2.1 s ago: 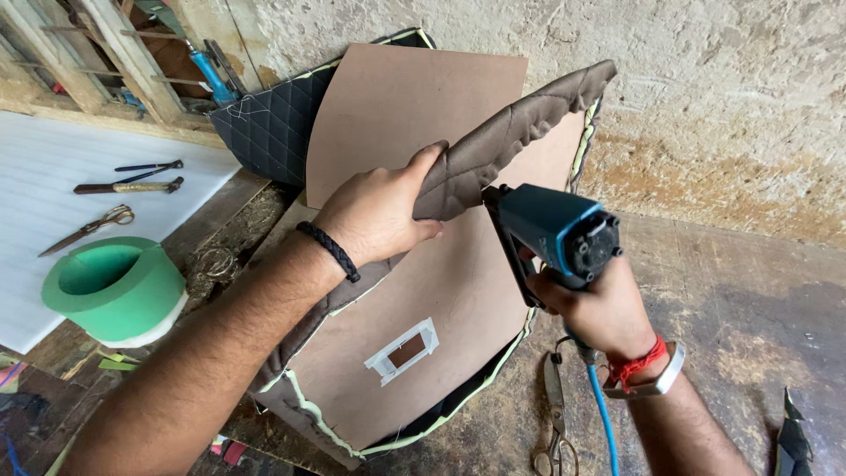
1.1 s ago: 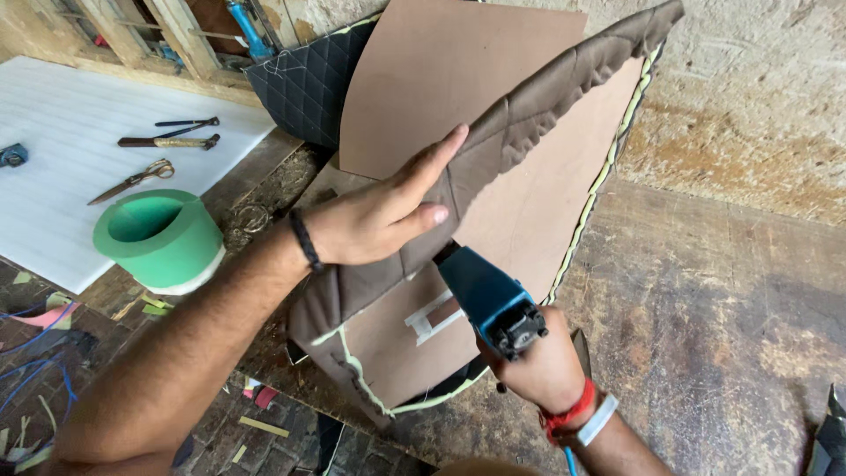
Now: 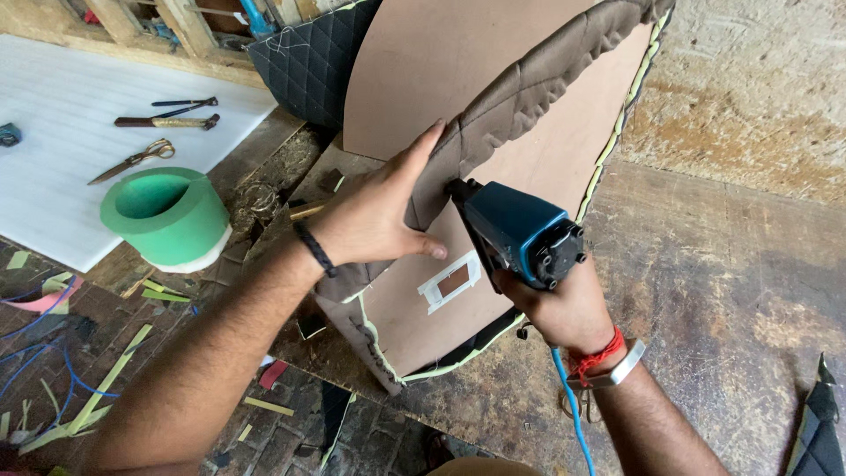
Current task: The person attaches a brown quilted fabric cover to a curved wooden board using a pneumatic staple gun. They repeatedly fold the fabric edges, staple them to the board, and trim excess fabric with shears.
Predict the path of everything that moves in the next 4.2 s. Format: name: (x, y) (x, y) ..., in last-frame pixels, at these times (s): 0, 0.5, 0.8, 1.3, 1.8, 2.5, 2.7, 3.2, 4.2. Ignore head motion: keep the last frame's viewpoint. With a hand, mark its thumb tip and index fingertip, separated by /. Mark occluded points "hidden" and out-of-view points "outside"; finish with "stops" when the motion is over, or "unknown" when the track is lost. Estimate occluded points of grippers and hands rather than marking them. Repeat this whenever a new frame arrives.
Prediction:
blue pneumatic staple gun: (516, 235) (505, 342) (502, 351) (483, 357) (439, 370) (506, 359) (516, 357) (533, 355) (477, 304)
curved board with brown quilted cover: (496, 192) (490, 194) (480, 185) (485, 221) (489, 218) (441, 195) (446, 197) (465, 207) (479, 209)
left hand: (444, 248)/(433, 124) (339, 270)/(319, 208) (324, 272)/(314, 217) (366, 285)/(377, 226) (380, 278)/(374, 240) (350, 237)/(368, 204) (381, 252)/(383, 218) (395, 259)/(379, 215) (400, 284)/(392, 247)
right hand: (503, 284)/(507, 250) (500, 372)/(507, 334) (486, 351)/(491, 330) (387, 254)/(390, 278) (391, 267)/(394, 273) (373, 244)/(376, 261) (391, 265)/(388, 281) (512, 382)/(535, 352) (457, 354)/(467, 306)

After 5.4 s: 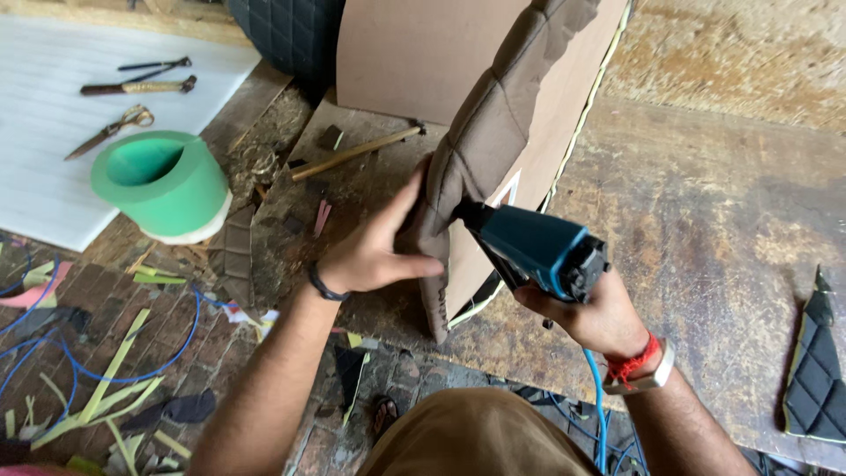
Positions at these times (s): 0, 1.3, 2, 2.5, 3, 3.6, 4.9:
blue pneumatic staple gun: (529, 251) (579, 158) (521, 189) (509, 227) (515, 208) (539, 246) (655, 322)
curved board with brown quilted cover: (522, 145) (530, 103) (516, 125) (513, 128) (513, 133) (509, 136) (500, 138)
left hand: (441, 249)/(431, 152) (475, 153)/(460, 56) (451, 133)/(445, 64) (440, 121)/(441, 72) (436, 123)/(440, 80) (429, 131)/(418, 92) (418, 163)/(384, 146)
right hand: (521, 295)/(528, 244) (551, 205)/(559, 146) (513, 237)/(516, 197) (498, 266)/(503, 234) (500, 258)/(506, 212) (532, 285)/(544, 276) (643, 348)/(659, 314)

